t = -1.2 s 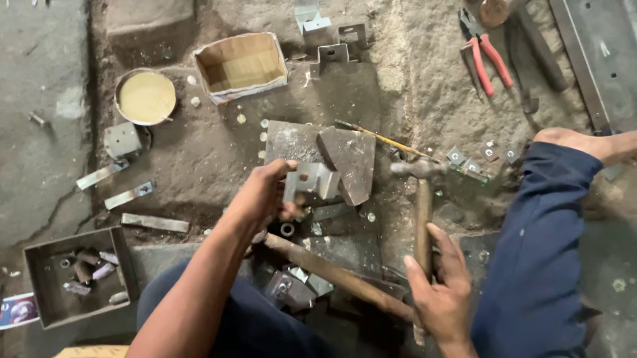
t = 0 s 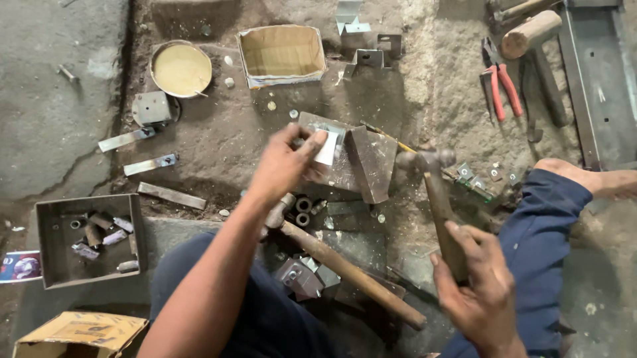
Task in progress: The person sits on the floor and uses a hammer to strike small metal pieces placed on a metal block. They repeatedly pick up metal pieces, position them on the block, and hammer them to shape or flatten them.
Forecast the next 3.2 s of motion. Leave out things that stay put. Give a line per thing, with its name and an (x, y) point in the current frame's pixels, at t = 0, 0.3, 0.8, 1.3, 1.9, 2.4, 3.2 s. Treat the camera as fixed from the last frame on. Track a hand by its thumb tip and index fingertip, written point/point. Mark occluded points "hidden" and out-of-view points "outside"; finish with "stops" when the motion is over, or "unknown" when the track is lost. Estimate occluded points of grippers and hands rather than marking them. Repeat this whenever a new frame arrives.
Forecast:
bent silver metal bracket: (324, 144) (309, 130) (323, 155) (324, 156) (330, 158) (330, 157) (362, 169)
small ball-peen hammer with wooden handle: (444, 229) (426, 250) (432, 240) (427, 243) (416, 248) stops
wedge-shaped steel block: (371, 162) (371, 162) (371, 162) (371, 162) (371, 162) (393, 198) (389, 204)
left hand: (323, 136)/(316, 144) (307, 154)/(299, 131) (300, 172)/(323, 135) (308, 177)/(320, 133) (315, 176)/(329, 140) (290, 138)/(301, 89) (343, 193)/(352, 134)
right hand: (434, 256)/(452, 221) (416, 271)/(432, 242) (420, 266)/(441, 238) (418, 255)/(436, 229) (368, 187)/(391, 169) (384, 212)/(404, 204) (425, 243)/(435, 234)

